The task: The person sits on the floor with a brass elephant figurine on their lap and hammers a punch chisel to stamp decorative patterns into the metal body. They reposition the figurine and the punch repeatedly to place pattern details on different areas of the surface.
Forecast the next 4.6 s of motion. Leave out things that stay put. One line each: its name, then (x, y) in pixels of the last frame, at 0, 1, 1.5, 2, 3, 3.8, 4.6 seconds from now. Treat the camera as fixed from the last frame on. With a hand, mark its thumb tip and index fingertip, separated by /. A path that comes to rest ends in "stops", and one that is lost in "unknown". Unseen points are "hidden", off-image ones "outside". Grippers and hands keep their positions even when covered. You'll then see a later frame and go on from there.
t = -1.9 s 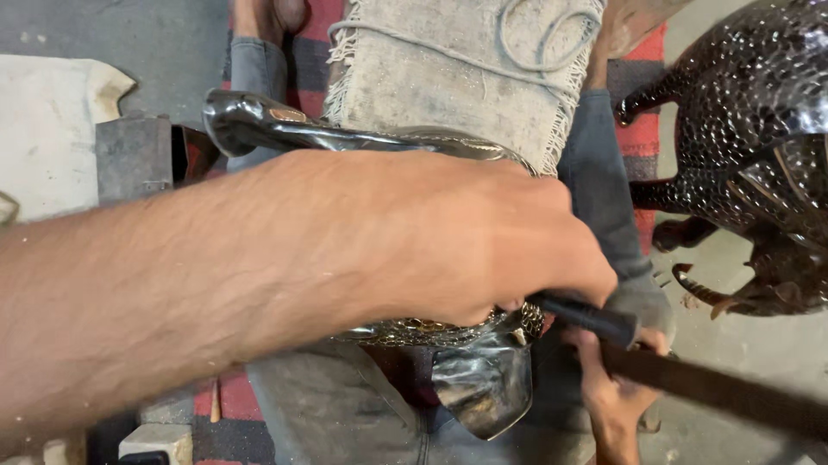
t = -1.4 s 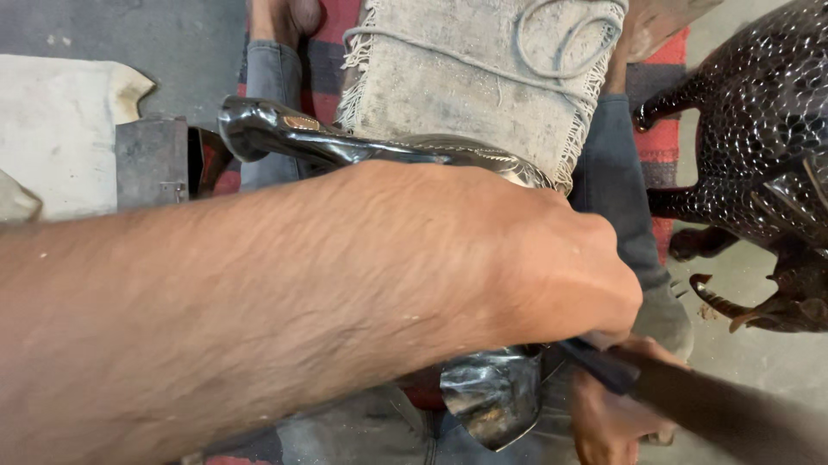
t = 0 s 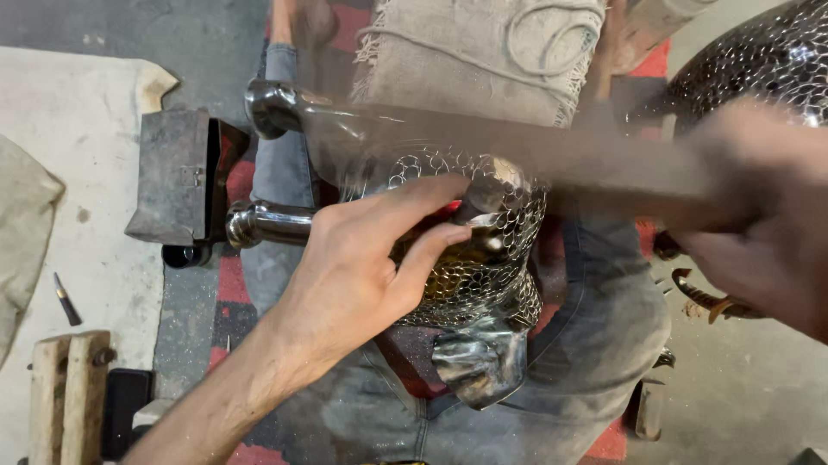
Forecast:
dark wooden mallet stick: (543, 165) (552, 93) (698, 184) (700, 322) (740, 308) (753, 319) (554, 57)
metal punch chisel: (476, 200) (478, 173) (562, 213) (587, 260) (579, 271) (571, 247) (456, 185)
left hand: (471, 220)/(471, 173) (473, 207)/(462, 161) (515, 226)/(569, 190) (529, 226)/(618, 241) (521, 245)/(595, 256) (471, 225)/(585, 219) (452, 206)/(444, 167)
right hand: (682, 191)/(685, 169) (684, 181)/(679, 156) (685, 252)/(727, 235) (598, 305)/(635, 301) (615, 306)/(642, 307) (636, 288)/(666, 287) (692, 195)/(711, 116)

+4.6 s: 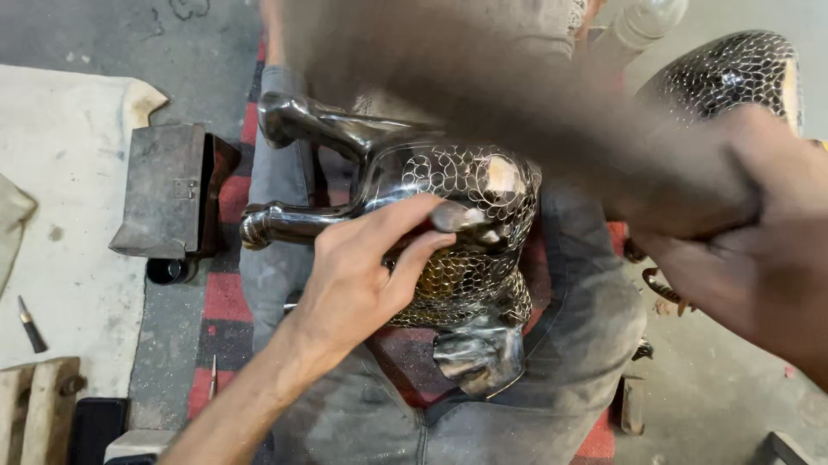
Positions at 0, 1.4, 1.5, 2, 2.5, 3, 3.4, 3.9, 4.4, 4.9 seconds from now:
dark wooden mallet stick: (530, 110) (481, 176) (480, 172) (554, 234) (688, 305) (656, 260) (720, 139) (442, 206) (418, 218) (296, 183)
metal punch chisel: (445, 218) (439, 215) (435, 217) (478, 246) (525, 277) (583, 270) (444, 223) hidden hidden hidden
left hand: (441, 237)/(435, 202) (446, 232)/(439, 211) (442, 237)/(435, 214) (477, 251)/(496, 230) (461, 258)/(541, 262) (470, 262)/(561, 264) (452, 230)/(449, 190) (429, 236)/(426, 213) (417, 238)/(405, 225) (412, 236)/(407, 229)
right hand: (643, 233)/(657, 169) (626, 228)/(630, 206) (627, 218)/(638, 200) (638, 261)/(659, 251) (574, 300)/(598, 296) (556, 297)/(572, 296) (631, 255)/(650, 246) (591, 217)/(610, 162) (610, 222)/(607, 188) (559, 240)/(561, 169)

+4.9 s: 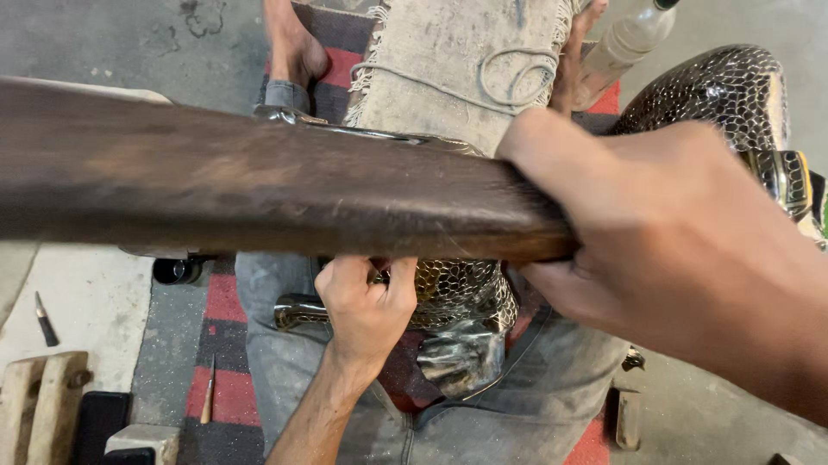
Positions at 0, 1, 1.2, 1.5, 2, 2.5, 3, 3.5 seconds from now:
dark wooden mallet stick: (285, 187) (514, 208) (538, 242) (693, 315) (669, 342) (689, 310) (693, 381) (692, 289)
metal punch chisel: hidden hidden hidden (501, 271) (543, 252) (540, 273) (538, 305) (530, 254)
left hand: (405, 243)/(399, 235) (460, 252)/(484, 226) (458, 261)/(498, 237) (444, 261)/(512, 261) (468, 253)/(541, 247) (488, 278)/(554, 266) (478, 284)/(534, 298) (466, 251)/(532, 240)
right hand: (539, 247)/(536, 177) (601, 259)/(625, 238) (582, 280)/(607, 256) (557, 298)/(568, 305) (566, 332)/(573, 339) (565, 338)/(575, 348) (570, 352)/(599, 351) (585, 295)/(605, 306)

